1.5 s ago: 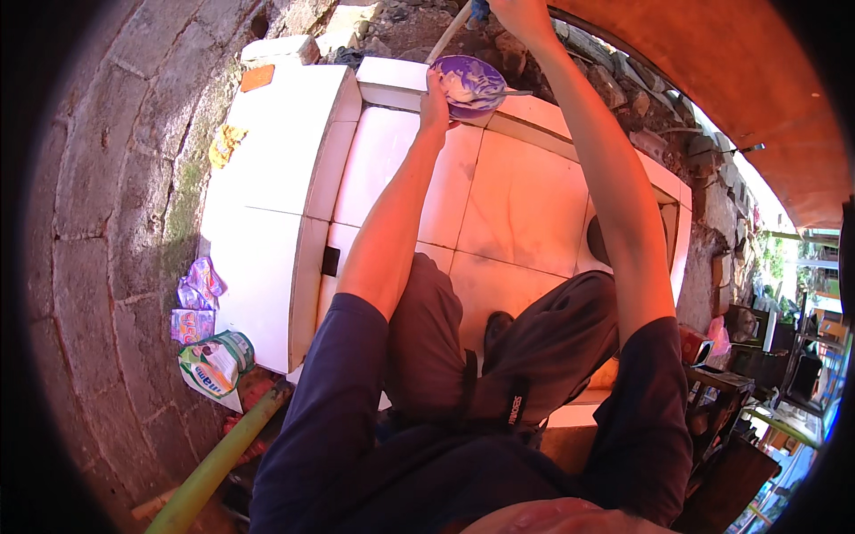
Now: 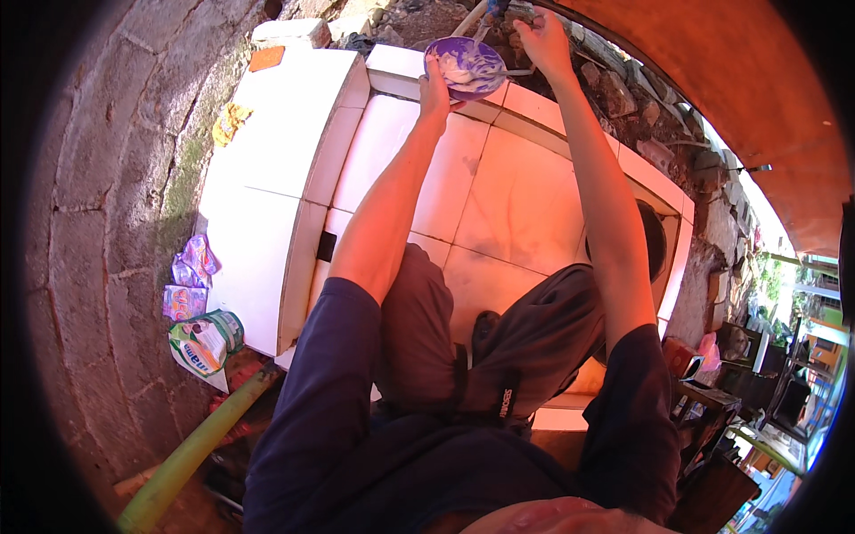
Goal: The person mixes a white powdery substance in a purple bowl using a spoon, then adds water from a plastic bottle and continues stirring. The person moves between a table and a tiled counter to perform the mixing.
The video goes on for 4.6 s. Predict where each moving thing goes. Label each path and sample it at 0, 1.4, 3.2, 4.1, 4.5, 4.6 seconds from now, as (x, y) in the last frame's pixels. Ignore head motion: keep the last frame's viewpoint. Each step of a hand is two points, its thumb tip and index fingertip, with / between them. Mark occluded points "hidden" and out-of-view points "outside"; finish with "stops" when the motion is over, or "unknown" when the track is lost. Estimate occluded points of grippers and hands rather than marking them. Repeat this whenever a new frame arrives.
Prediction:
purple bowl: (465, 68) (463, 74) (482, 103) (473, 93) (481, 106) (476, 103)
metal spoon: (504, 73) (479, 53) (492, 89) (483, 89) (488, 82) (479, 78)
blue tap handle: (516, 8) (495, 2) hidden hidden hidden hidden
left hand: (430, 55)/(450, 70) (429, 56)/(434, 76) (452, 75)/(462, 88) (445, 66)/(459, 78) (459, 71)/(464, 85) (457, 69)/(457, 79)
right hand: (509, 22)/(524, 11) (475, 47)/(495, 39) (506, 88)/(512, 80) (498, 92)/(502, 84) (505, 76)/(508, 67) (497, 71)/(499, 64)

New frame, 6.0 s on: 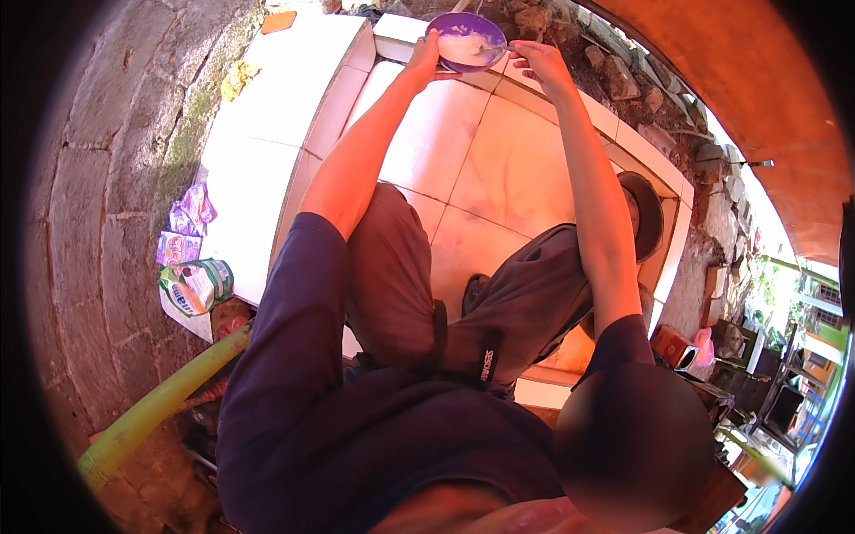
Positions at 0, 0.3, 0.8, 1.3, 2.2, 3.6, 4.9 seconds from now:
purple bowl: (466, 43) (471, 30) (469, 23) (419, 84) (381, 162) stops
metal spoon: (497, 48) (506, 43) (500, 31) (455, 77) (405, 145) stops
left hand: (435, 30)/(446, 39) (447, 35)/(447, 33) (442, 37)/(446, 36) (398, 95)/(402, 92) (367, 172)/(373, 171) (412, 61)/(410, 68) (413, 64)/(407, 74)
right hand: (517, 44)/(509, 43) (524, 38)/(512, 38) (510, 34)/(509, 32) (499, 43)/(502, 51) (486, 42)/(484, 45) (503, 67)/(514, 74) (473, 1)/(470, 5)

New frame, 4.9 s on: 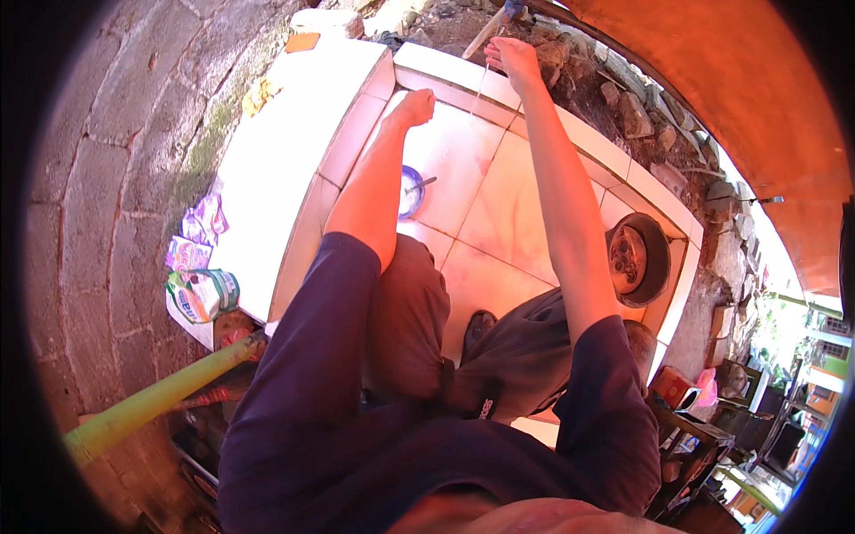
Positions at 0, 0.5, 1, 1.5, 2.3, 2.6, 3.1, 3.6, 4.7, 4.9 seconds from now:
purple bowl: (405, 192) (405, 192) (405, 192) (405, 192) (444, 207) (445, 203) (451, 207) (452, 209) (448, 203) (448, 203)
metal spoon: (421, 184) (421, 184) (421, 184) (421, 184) (449, 213) (454, 209) (452, 187) (454, 190) hidden hidden
left hand: (431, 97)/(425, 106) (387, 189)/(390, 187) (365, 219)/(358, 215) (387, 211)/(390, 212) (426, 213)/(419, 201) (431, 212)/(424, 193) (429, 211)/(434, 192) (432, 210)/(435, 188) (544, 3)/(528, 1) (541, 6)/(523, 9)
right hand: (492, 36)/(490, 40) (442, 112)/(457, 124) (419, 188)/(419, 172) (462, 145)/(464, 137) (455, 219)/(466, 216) (472, 216)/(475, 214) (468, 186)/(468, 184) (475, 191)/(475, 190) (474, 219)/(475, 216) (471, 222)/(474, 219)

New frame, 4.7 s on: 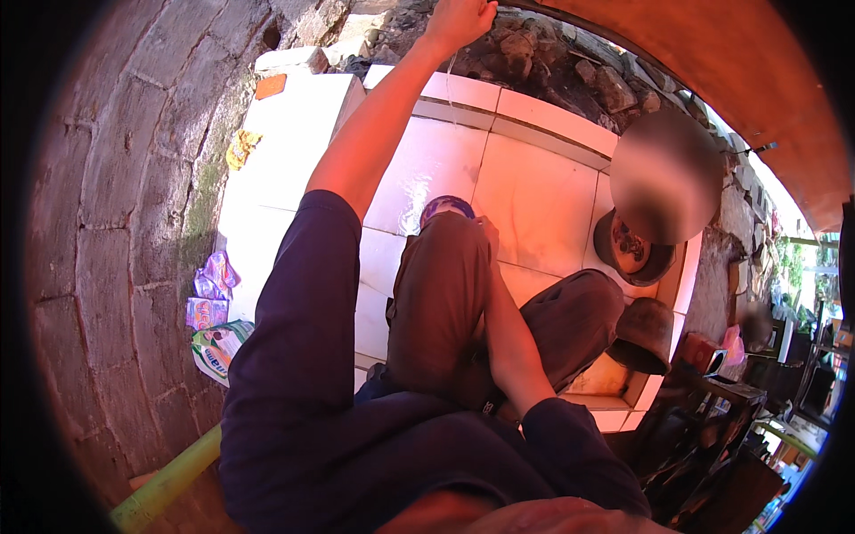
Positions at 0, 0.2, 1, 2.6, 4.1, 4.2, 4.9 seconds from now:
purple bowl: (448, 214) (448, 214) (448, 214) (448, 226) (451, 228) (454, 228) (457, 229)
left hand: (495, 2)/(478, 3) (492, 6)/(475, 12) (410, 219)/(402, 195) (425, 227)/(414, 218) (439, 232)/(437, 215) (439, 231)/(437, 214) (442, 228)/(440, 208)
right hand: (473, 227)/(474, 224) (471, 230)/(473, 226) (472, 219)/(468, 221) (472, 211)/(469, 214) (463, 210)/(460, 209) (466, 211)/(463, 210) (475, 230)/(488, 221)

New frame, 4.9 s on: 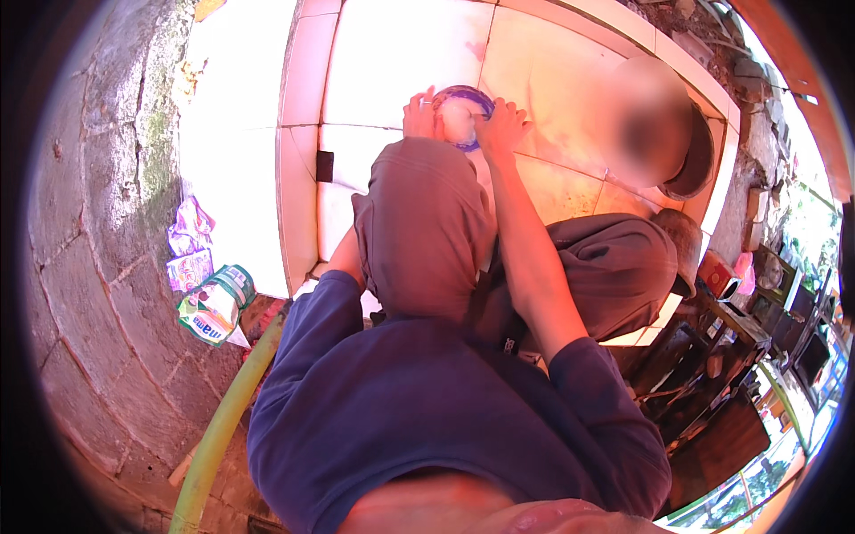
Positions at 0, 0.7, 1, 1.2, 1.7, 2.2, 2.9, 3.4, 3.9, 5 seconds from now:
left hand: (441, 116)/(436, 94) (455, 130)/(456, 130) (454, 121)/(460, 121) (458, 124)/(464, 124) (462, 122)/(467, 124) (453, 123)/(458, 122) (465, 116)/(471, 124) (460, 126)/(458, 134) (445, 126)/(445, 113) outside/(419, 1)
right hand: (483, 117)/(498, 106) (476, 116)/(494, 106) (479, 119)/(493, 109) (484, 119)/(495, 111) (485, 116)/(495, 108) (478, 119)/(488, 110) (478, 119)/(491, 109) (473, 124)/(487, 113) (458, 117)/(456, 104) unknown

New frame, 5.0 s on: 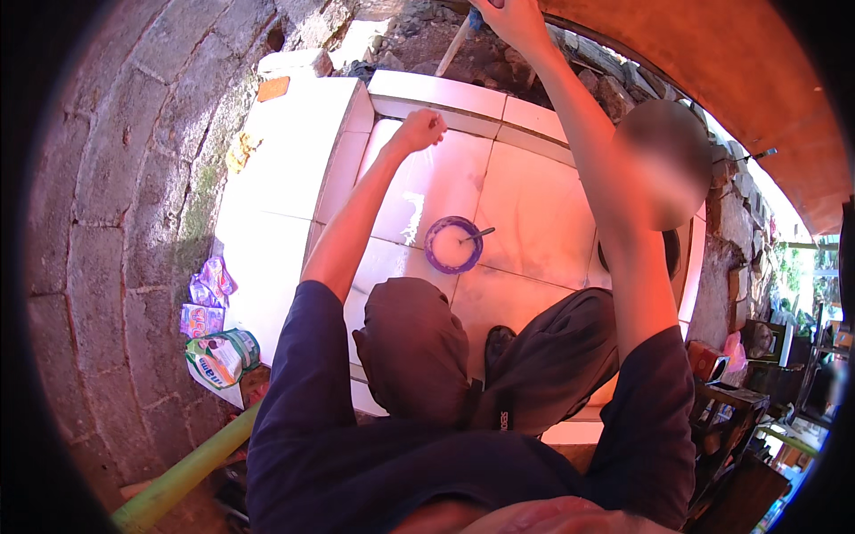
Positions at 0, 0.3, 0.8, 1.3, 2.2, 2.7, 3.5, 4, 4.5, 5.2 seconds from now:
blue tap handle: hidden hidden (488, 25) (477, 13) hidden hidden outside outside stops
metal spoon: hidden hidden hidden hidden hidden hidden hidden (423, 190) (466, 233) (595, 221)
left hand: (443, 125)/(441, 133) (467, 50)/(468, 55) (471, 57)/(464, 72) (413, 84)/(414, 101) (519, 1)/(510, 2) outside (485, 6)/outside (443, 186)/(431, 200) (477, 235)/(468, 240) (579, 228)/(580, 222)
right hand: outside outside (492, 1)/outside (458, 52)/(456, 62) (530, 216)/(525, 226) (550, 283)/(553, 277) (580, 285)/(568, 289) (534, 335)/(531, 355) (544, 370)/(541, 367) (657, 301)/(639, 305)

